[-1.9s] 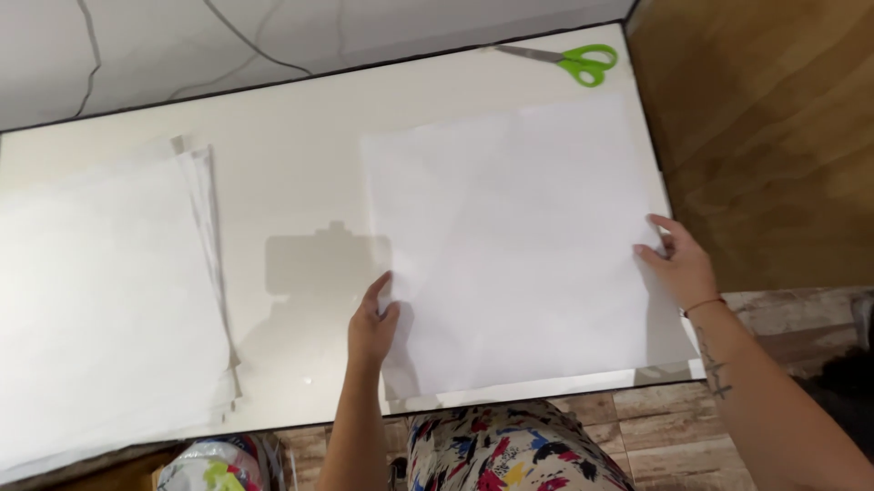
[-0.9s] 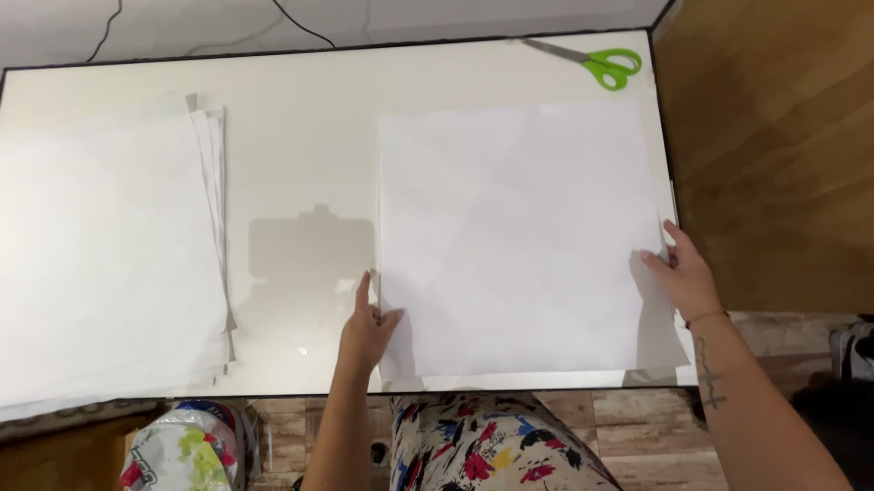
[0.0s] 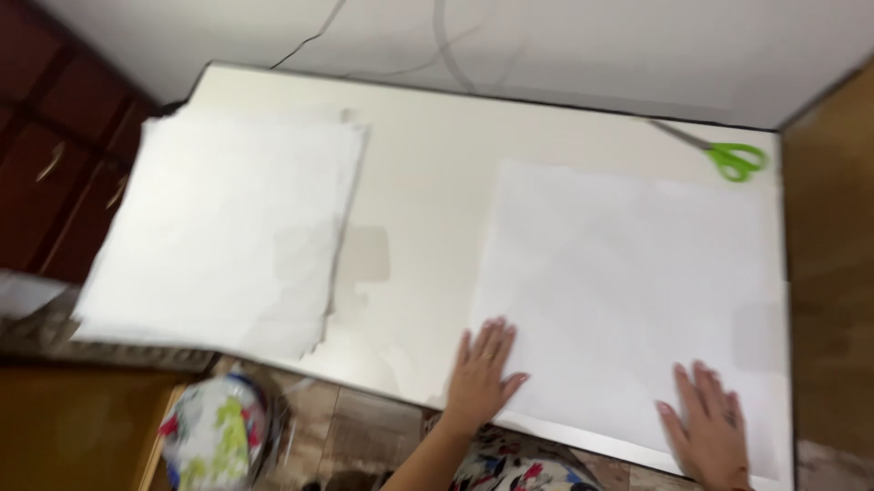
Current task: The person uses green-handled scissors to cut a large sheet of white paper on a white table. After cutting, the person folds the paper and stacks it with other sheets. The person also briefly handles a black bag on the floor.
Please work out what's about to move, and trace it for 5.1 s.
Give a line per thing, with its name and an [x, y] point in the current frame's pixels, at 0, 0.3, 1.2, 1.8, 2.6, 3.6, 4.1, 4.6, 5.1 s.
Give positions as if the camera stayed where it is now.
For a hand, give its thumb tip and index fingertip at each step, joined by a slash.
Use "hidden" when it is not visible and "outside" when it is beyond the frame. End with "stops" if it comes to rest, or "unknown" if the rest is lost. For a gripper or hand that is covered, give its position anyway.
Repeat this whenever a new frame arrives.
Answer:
large white paper sheet: [221, 225] [221, 225] [229, 210] [236, 218] [250, 222] [321, 253] [338, 256] stops
left hand: [527, 370]/[512, 323] [462, 345]/[464, 303] [183, 314]/[194, 301] [126, 315]/[104, 303] [121, 320]/[89, 315] [181, 329]/[195, 320] [231, 279]/[228, 275] [224, 277]/[222, 276] [216, 267]/[221, 272]
right hand: [661, 402]/[678, 362] [673, 402]/[677, 366] [359, 312]/[344, 304] [334, 323]/[359, 303] [363, 312]/[383, 306] [436, 336]/[446, 326] [435, 277]/[449, 277] stops

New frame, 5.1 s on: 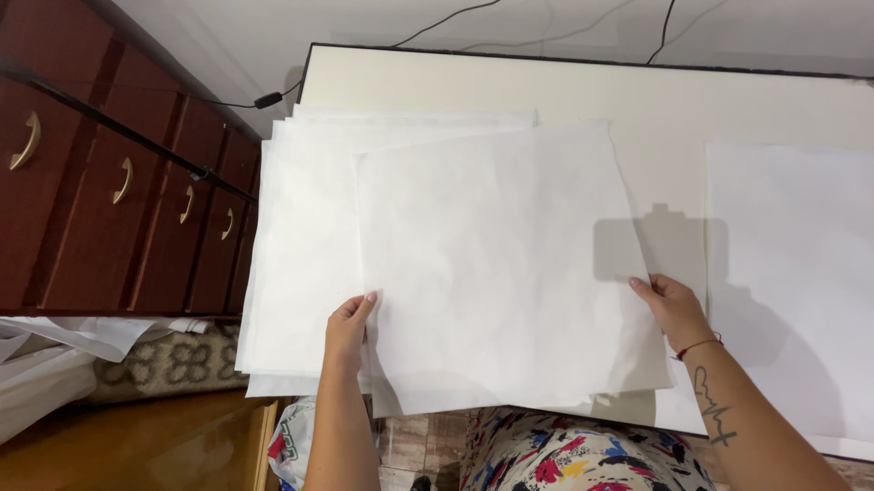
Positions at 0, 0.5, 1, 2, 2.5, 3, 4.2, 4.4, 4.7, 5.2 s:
large white paper sheet: [503, 266] [554, 261] [842, 264] [798, 286] [786, 285] [797, 281] stops
large white paper sheet: [306, 248] [306, 248] [306, 248] [306, 248] [306, 248] [306, 248] [395, 239] [396, 233] [396, 233] [417, 243]
left hand: [379, 299]/[376, 302] [451, 287]/[439, 277] [733, 281]/[711, 255] [716, 304]/[696, 264] [688, 301]/[677, 269] [686, 322]/[687, 301] [511, 385]/[506, 362] [500, 365]/[495, 360] [486, 354]/[482, 352] [523, 429]/[519, 422]
right hand: [633, 284]/[637, 283] [708, 256]/[713, 242] outside outside outside outside [533, 330]/[536, 317] [524, 328]/[536, 309] [540, 311]/[540, 310] [516, 275]/[537, 249]

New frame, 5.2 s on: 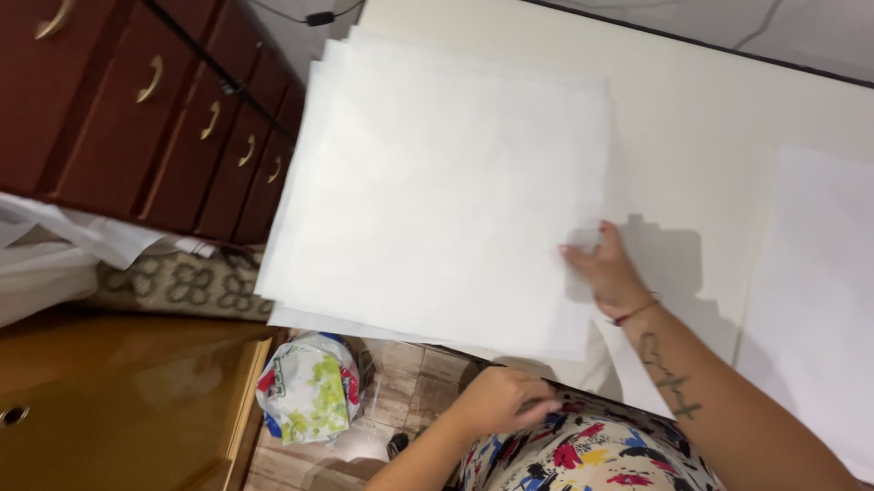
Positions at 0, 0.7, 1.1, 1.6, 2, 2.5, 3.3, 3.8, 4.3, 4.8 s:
large white paper sheet: [444, 205] [555, 247] [541, 256] [535, 255] [531, 252] [526, 252] [522, 235] [533, 237] [837, 308] [833, 312]
left hand: [554, 402]/[548, 394] [423, 240]/[402, 251] [421, 253]/[411, 234] [409, 245]/[397, 240] [403, 244]/[390, 234] [400, 249]/[387, 245] [393, 260]/[384, 255] [439, 246]/[425, 239] [710, 273]/[700, 261] [742, 305]/[708, 285]
right hand: [565, 250]/[589, 227] [682, 288]/[676, 282] [673, 276]/[673, 281] [662, 268]/[663, 277] [663, 264]/[663, 277] [673, 271]/[672, 278] [671, 289]/[676, 286] [676, 268]/[684, 261] outside outside

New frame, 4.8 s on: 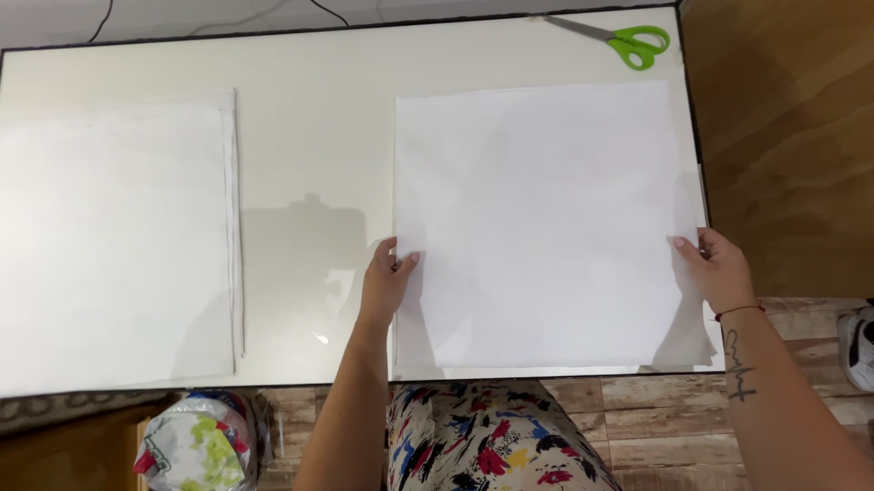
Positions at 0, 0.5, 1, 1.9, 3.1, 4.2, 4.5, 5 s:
large white paper sheet: [112, 245] [112, 245] [112, 245] [112, 245] [207, 249] [290, 238] [289, 240] [288, 247]
stack of white paper: [117, 245] [117, 245] [117, 245] [117, 245] [158, 252] [167, 238] [139, 241] [102, 241]
left hand: [414, 254]/[402, 243] [410, 260]/[397, 242] [411, 256]/[395, 239] [419, 303]/[403, 264] [123, 316]/[104, 293] [88, 314]/[53, 299] [72, 303]/[41, 286] [29, 296]/[33, 287]
right hand: [677, 238]/[679, 247] [677, 241]/[685, 240] [679, 238]/[690, 239] [681, 295]/[703, 268] [254, 264]/[262, 239] [282, 221]/[303, 207] [298, 218]/[311, 215] [310, 228]/[323, 221]

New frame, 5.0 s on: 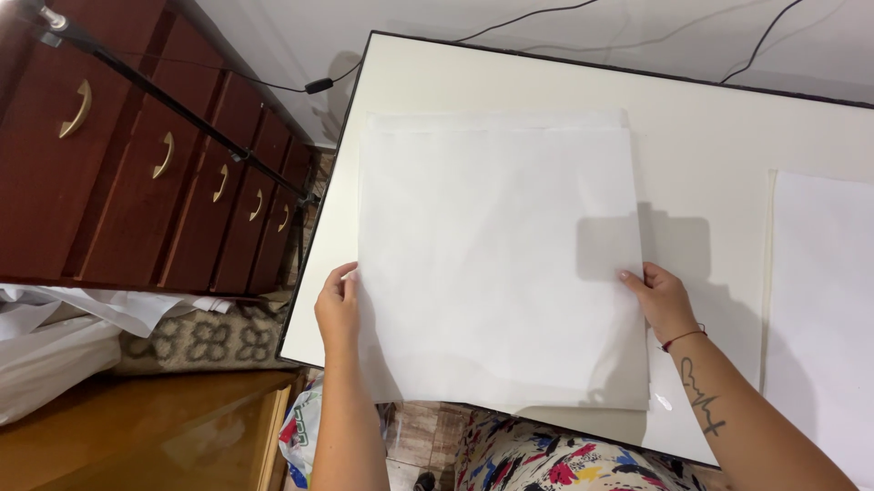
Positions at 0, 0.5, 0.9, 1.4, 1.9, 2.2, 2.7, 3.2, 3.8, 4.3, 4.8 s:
large white paper sheet: [500, 266] [501, 268] [514, 266] [519, 264] [516, 264] [515, 262] [501, 264] [499, 266] [494, 270] stops
left hand: [356, 278]/[356, 268] [368, 270]/[359, 253] [374, 214]/[367, 201] [382, 211]/[375, 200] [369, 205]/[369, 213] [387, 229]/[374, 220] [359, 233]/[358, 233] [369, 244]/[359, 242] [355, 242]/[356, 244] [362, 257]/[362, 256] [370, 300]/[365, 290]
right hand: [623, 275]/[627, 269] [627, 280]/[629, 277] [643, 272]/[642, 280] [643, 280]/[645, 273] [640, 280]/[642, 274] [626, 276]/[631, 272] [620, 277]/[634, 266] [608, 256]/[617, 249] [612, 259]/[618, 257] [621, 261]/[622, 261] [609, 271]/[612, 267]

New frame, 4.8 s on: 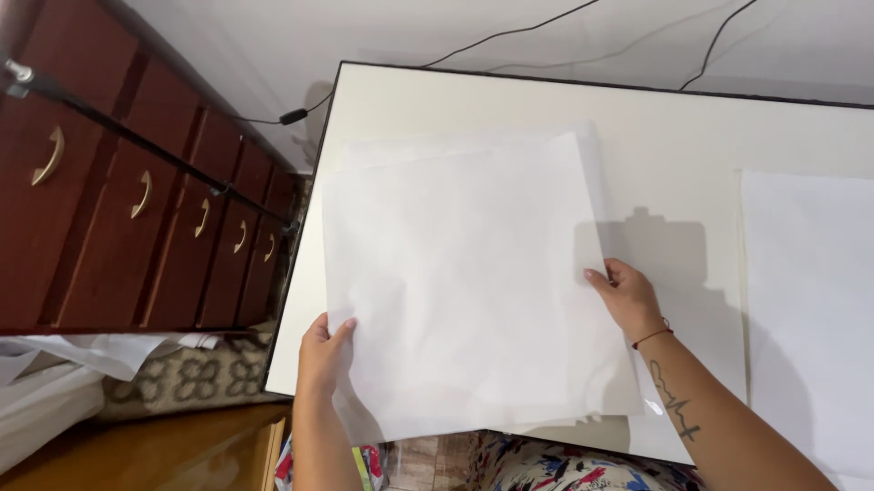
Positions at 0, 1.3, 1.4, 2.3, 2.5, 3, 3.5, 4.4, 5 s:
large white paper sheet: [471, 289] [487, 277] [521, 274] [849, 308] [841, 310] [824, 319] [833, 315] [848, 320] [848, 320]
left hand: [354, 322]/[348, 312] [391, 335]/[388, 316] [429, 317]/[424, 297] [744, 344]/[719, 326] [746, 346]/[707, 313] [765, 352]/[720, 303] [750, 354]/[703, 299] [770, 388]/[762, 339] [374, 335]/[338, 318]
right hand: [588, 276]/[591, 272] [638, 275]/[634, 262] [685, 261]/[680, 241] outside outside outside outside outside [622, 287]/[623, 268]

